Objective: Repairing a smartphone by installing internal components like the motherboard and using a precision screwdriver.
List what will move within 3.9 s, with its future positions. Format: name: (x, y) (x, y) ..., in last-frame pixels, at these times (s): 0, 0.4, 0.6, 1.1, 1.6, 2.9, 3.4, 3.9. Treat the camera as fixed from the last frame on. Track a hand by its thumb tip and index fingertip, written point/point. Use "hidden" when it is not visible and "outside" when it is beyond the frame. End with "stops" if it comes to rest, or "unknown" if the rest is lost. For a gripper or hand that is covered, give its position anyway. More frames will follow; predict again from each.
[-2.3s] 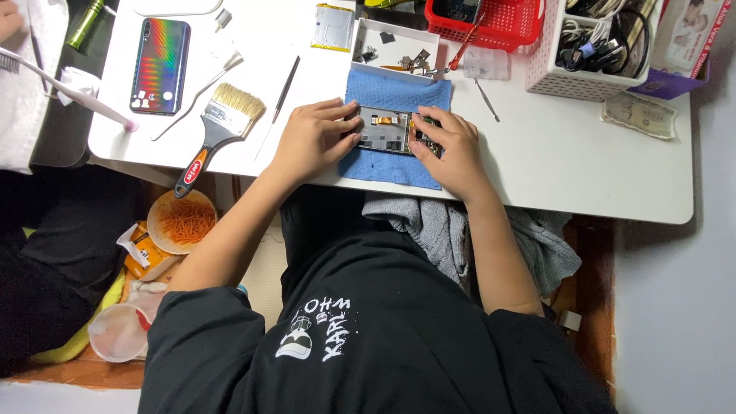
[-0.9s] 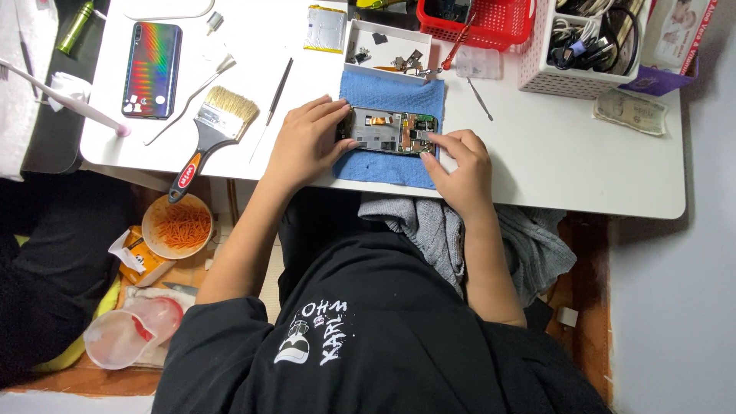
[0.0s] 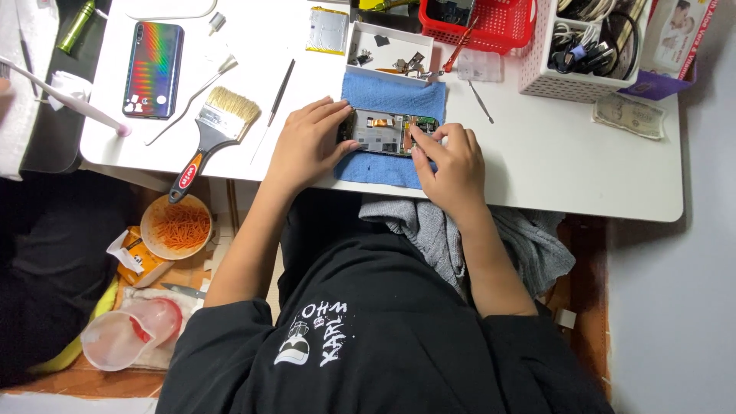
red precision screwdriver: (457, 51) (457, 51) (457, 51) (457, 51) (457, 51) (475, 71) (462, 88) (462, 79)
thin metal pry tool: (481, 101) (475, 101) (480, 108) (516, 101) (512, 102) hidden hidden hidden
left hand: (356, 145)/(351, 109) (357, 144)/(352, 110) (356, 145)/(351, 110) (313, 141)/(292, 120) (313, 177)/(289, 144) (450, 115)/(434, 97) (405, 26)/(389, 54) outside/(325, 3)
right hand: (415, 148)/(413, 133) (476, 106)/(491, 111) (482, 113)/(497, 118) (521, 108)/(530, 115) (495, 117)/(501, 121) (461, 77)/(472, 59) (457, 93)/(467, 88) (462, 85)/(474, 88)

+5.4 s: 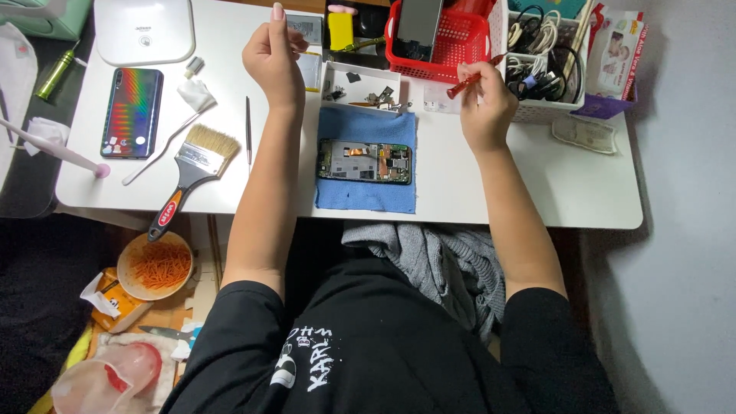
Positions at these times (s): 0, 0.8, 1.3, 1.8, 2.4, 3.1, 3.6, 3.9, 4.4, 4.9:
red precision screwdriver: (471, 79) (438, 102) (442, 105) (453, 99) (466, 83) stops
right hand: (469, 76)/(470, 69) (443, 102)/(431, 97) (462, 113)/(440, 107) (466, 95)/(451, 93) (455, 82)/(461, 95) (450, 85)/(458, 93) stops

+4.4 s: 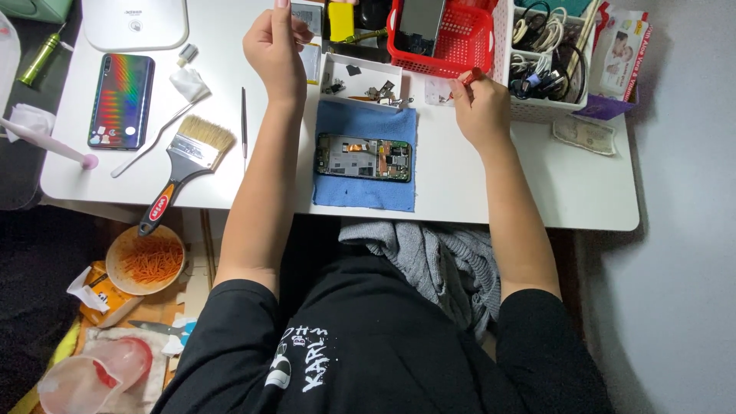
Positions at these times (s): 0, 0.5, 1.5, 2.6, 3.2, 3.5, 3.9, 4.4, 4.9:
red precision screwdriver: (465, 79) (464, 80) (476, 116) (425, 132) stops
left hand: (282, 7)/(304, 32) (284, 7)/(307, 32) (380, 150)/(375, 165) (402, 209)/(391, 170) stops
right hand: (452, 81)/(460, 91) (451, 81)/(459, 90) (478, 103)/(465, 117) (430, 116)/(422, 132) (429, 117)/(421, 132) (429, 116)/(421, 132) (431, 117)/(423, 132) (429, 117)/(422, 131) (427, 121)/(422, 135)

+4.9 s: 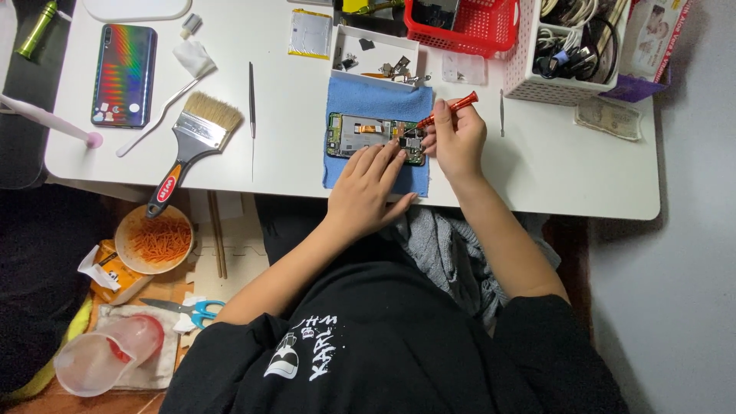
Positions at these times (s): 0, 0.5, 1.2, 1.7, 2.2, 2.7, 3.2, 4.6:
red precision screwdriver: (440, 114) (419, 112) (414, 111) (417, 112) stops
left hand: (414, 195)/(404, 154) (415, 195)/(403, 153) (412, 195)/(404, 154) (412, 195)/(404, 154) (414, 195)/(403, 154) (415, 196)/(405, 154) (429, 190)/(410, 145) (427, 192)/(409, 143)
right hand: (443, 101)/(437, 116) (410, 116)/(420, 73) (402, 105)/(404, 81) (403, 106)/(412, 83) (406, 106)/(414, 84) (402, 107)/(416, 90) (414, 102)/(419, 87) (400, 106)/(408, 82)

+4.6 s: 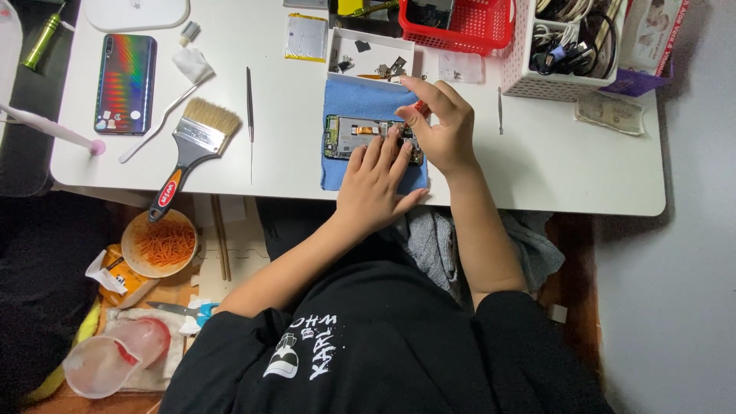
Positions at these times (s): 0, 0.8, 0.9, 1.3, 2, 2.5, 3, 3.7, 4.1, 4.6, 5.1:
left hand: (426, 191)/(407, 142) (425, 191)/(408, 142) (425, 191)/(407, 143) (426, 190)/(407, 143) (425, 191)/(407, 143) (426, 191)/(408, 145) (428, 191)/(411, 142) (442, 178)/(414, 136) stops
right hand: (396, 106)/(403, 81) (419, 103)/(415, 68) (417, 103)/(411, 75) (416, 101)/(414, 68) (413, 102)/(404, 73) (411, 98)/(401, 74) (399, 105)/(405, 80) (401, 105)/(386, 88) (391, 106)/(392, 82) (397, 105)/(394, 81) (390, 108)/(391, 89)

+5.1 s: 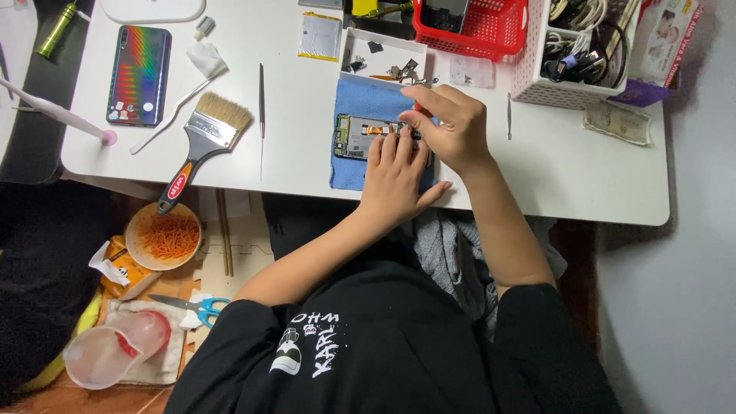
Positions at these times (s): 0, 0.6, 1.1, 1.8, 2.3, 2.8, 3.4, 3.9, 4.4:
red precision screwdriver: (419, 110) (420, 110) (430, 107) (492, 136) (477, 145) (468, 144) stops
left hand: (449, 183)/(423, 142) (448, 183)/(424, 138) (445, 181)/(425, 137) (395, 197)/(389, 193) (347, 162)/(344, 149) (364, 162)/(362, 138) (387, 171)/(371, 133) (409, 170)/(395, 130) (415, 169)/(401, 130)
right hand: (402, 110)/(404, 91) (413, 106)/(412, 84) (417, 102)/(427, 79) (500, 117)/(507, 94) (470, 142)/(477, 115) (462, 147)/(471, 118) stops

